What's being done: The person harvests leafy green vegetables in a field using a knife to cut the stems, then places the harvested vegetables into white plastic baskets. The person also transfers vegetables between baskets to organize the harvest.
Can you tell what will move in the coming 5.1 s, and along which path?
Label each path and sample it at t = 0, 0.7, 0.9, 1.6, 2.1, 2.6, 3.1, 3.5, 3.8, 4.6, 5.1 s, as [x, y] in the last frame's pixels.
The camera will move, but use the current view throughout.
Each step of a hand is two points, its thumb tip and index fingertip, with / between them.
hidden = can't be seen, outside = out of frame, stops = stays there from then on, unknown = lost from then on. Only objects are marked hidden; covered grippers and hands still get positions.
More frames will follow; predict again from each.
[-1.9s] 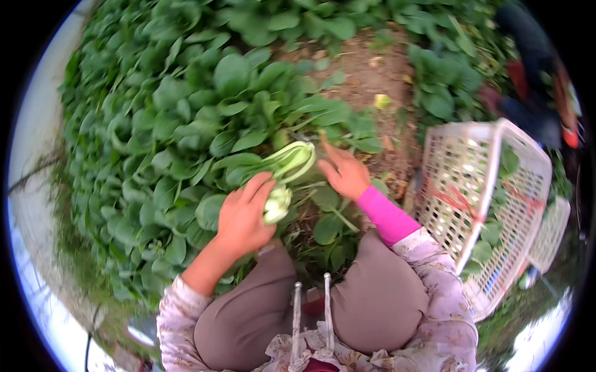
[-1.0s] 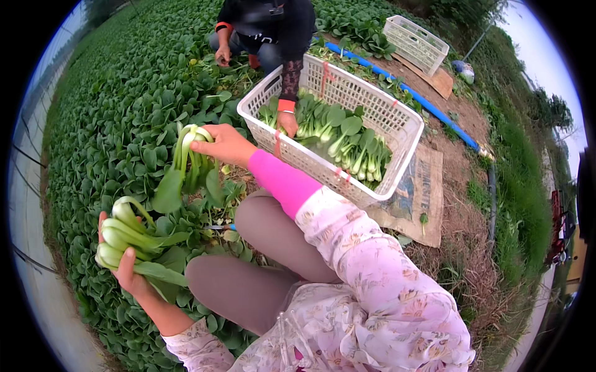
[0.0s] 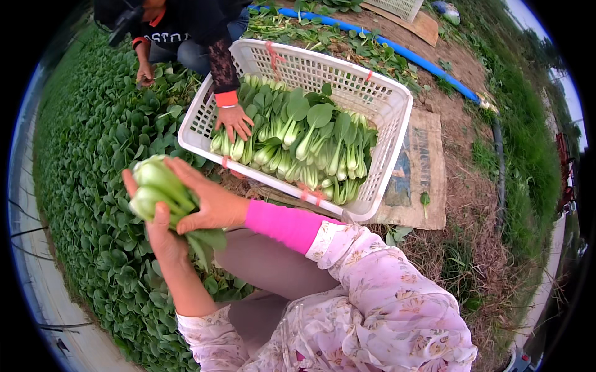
white plastic basket without red ties: [396, 7] [396, 7] [396, 7] [396, 7] [396, 7] [396, 7] [396, 7] [396, 7] [396, 7] [396, 7] outside
small bunch of bok choy: [168, 197] [362, 131] [364, 129] [363, 124] [363, 124] [363, 124] [363, 124] hidden hidden hidden hidden
left hand: [160, 201]/[134, 172] [191, 230]/[178, 221] [190, 250]/[180, 242] [222, 278]/[208, 259] [278, 317]/[274, 306] outside [385, 327]/[365, 316] [433, 129]/[414, 123] [371, 146]/[359, 155] outside outside
right hand: [180, 232]/[171, 157] [358, 133]/[372, 126] [360, 131]/[373, 124] [365, 232]/[356, 212] [348, 228]/[350, 215] [429, 366]/[428, 360] [465, 299]/[460, 299] [496, 305]/[492, 302] [515, 215]/[508, 218] [464, 37]/[463, 41] [424, 11]/[427, 13]

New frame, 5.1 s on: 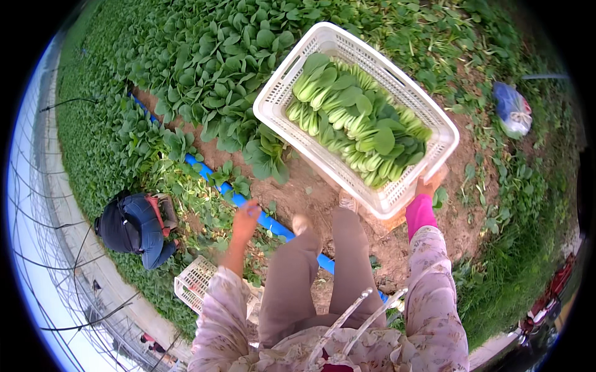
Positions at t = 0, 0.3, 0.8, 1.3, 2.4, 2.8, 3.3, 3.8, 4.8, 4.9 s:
white plastic basket without red ties: [356, 119] [350, 118] [345, 119] [306, 178] [202, 261] [202, 249] [188, 268] [193, 258] stops
leafy bunch of bok choy: [331, 88] [331, 88] [331, 88] [331, 88] [331, 88] [331, 88] [331, 88] [210, 250] stops
left hand: [260, 209]/[254, 202] [259, 116]/[242, 102] [278, 91]/[269, 84] [236, 203]/[228, 203] [215, 304]/[216, 305] [225, 291]/[225, 294] [220, 293]/[215, 295] [211, 261]/[204, 264] [213, 258]/[208, 260] [214, 257]/[205, 258]
right hand: [422, 177]/[431, 175] [422, 176]/[434, 177] [437, 177]/[438, 179] [468, 147]/[470, 150] [200, 183]/[201, 176] [215, 165]/[213, 156] [183, 233]/[176, 226] [212, 239]/[216, 231] [214, 247]/[218, 240] [216, 248]/[217, 240]

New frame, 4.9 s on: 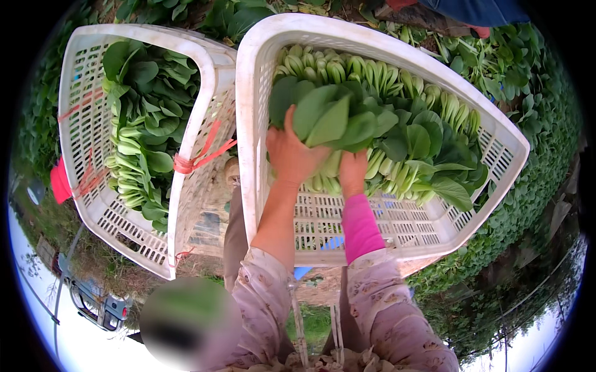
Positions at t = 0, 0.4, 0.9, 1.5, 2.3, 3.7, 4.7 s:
leafy bunch of bok choy: [328, 123] [354, 133] [369, 177] [338, 129] [355, 142] [160, 197] [182, 207]
left hand: [331, 145]/[292, 106] [360, 155]/[336, 119] [368, 205]/[357, 166] [339, 154]/[295, 110] [356, 169]/[325, 122] [163, 219]/[143, 228] [167, 258]/[159, 246]
right hand: [347, 140]/[352, 129] [370, 141]/[360, 132] unknown

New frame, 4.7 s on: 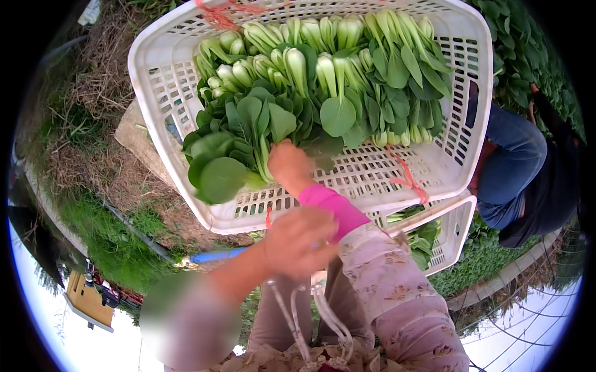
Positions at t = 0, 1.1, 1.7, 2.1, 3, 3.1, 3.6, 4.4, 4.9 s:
leafy bunch of bok choy: [242, 144] [256, 136] [250, 136] [240, 143] [273, 138] stops
large bunch of bok choy: [408, 240] [408, 240] [408, 240] [408, 240] [408, 240] [408, 240] [408, 240] [403, 223] [407, 230]
left hand: [320, 227]/[324, 212] [253, 145]/[253, 133] [231, 134]/[236, 120] [230, 113]/[236, 108] [316, 159]/[325, 146] [313, 150]/[322, 137] [364, 75]/[343, 51] [389, 222]/[388, 195] [392, 242]/[394, 215]
right hand: [272, 144]/[281, 151] [324, 121]/[322, 118] [282, 173]/[286, 166] [321, 184]/[325, 175] [317, 288]/[323, 277] [316, 285]/[318, 271] [322, 282]/[323, 272] [399, 239]/[398, 242] [397, 237]/[400, 239]

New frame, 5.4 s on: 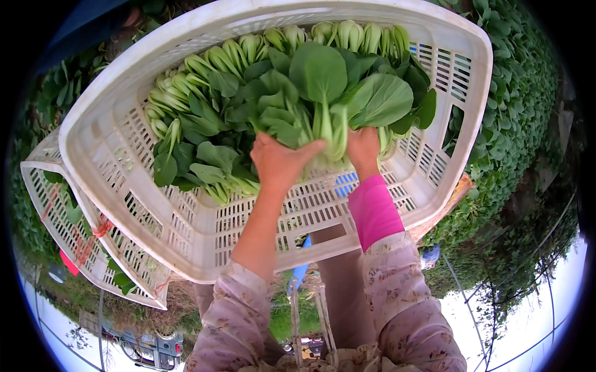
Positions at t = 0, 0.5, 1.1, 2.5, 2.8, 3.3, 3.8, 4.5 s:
large bunch of bok choy: [328, 104] [330, 115] [335, 191] hidden [39, 261] [87, 170] [86, 193] [85, 194]
bok choy head with broad leaf: hidden hidden hidden hidden hidden hidden [66, 142] [54, 197]
left hand: [317, 145]/[269, 125] [332, 161]/[300, 139] [369, 244]/[300, 197] unknown
right hand: [340, 120]/[351, 118] [347, 134]/[349, 123] unknown

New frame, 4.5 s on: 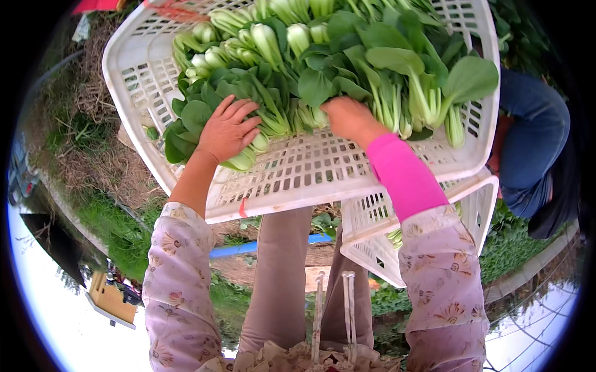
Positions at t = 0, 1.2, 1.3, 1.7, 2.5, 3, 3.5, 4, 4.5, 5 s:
large bunch of bok choy: [391, 79] [391, 79] [391, 79] [386, 71] [379, 68] [392, 67] [375, 68] stops
single bok choy head: hidden hidden hidden hidden hidden [386, 147] [423, 189] [350, 124] [305, 115] [321, 100]
bok choy head with broad leaf: [458, 93] [458, 93] [458, 93] [458, 93] [458, 93] [458, 93] [458, 93] [458, 93] [458, 93] [451, 70]
left hand: [257, 129]/[257, 120] [354, 136]/[387, 129] [357, 117]/[397, 112] [345, 79]/[380, 78] [353, 79]/[380, 64] [362, 75]/[390, 57] [362, 108]/[392, 96] [286, 140]/[295, 127] [271, 123]/[276, 105] [349, 130]/[369, 126]
right hand: [328, 123]/[329, 122] [399, 170]/[400, 170] [403, 150]/[404, 154] [366, 148]/[358, 147] [385, 138]/[367, 127] [407, 153]/[381, 135] [449, 230]/[438, 218] [367, 211]/[353, 200] [321, 148]/[316, 142] [442, 105]/[462, 90]

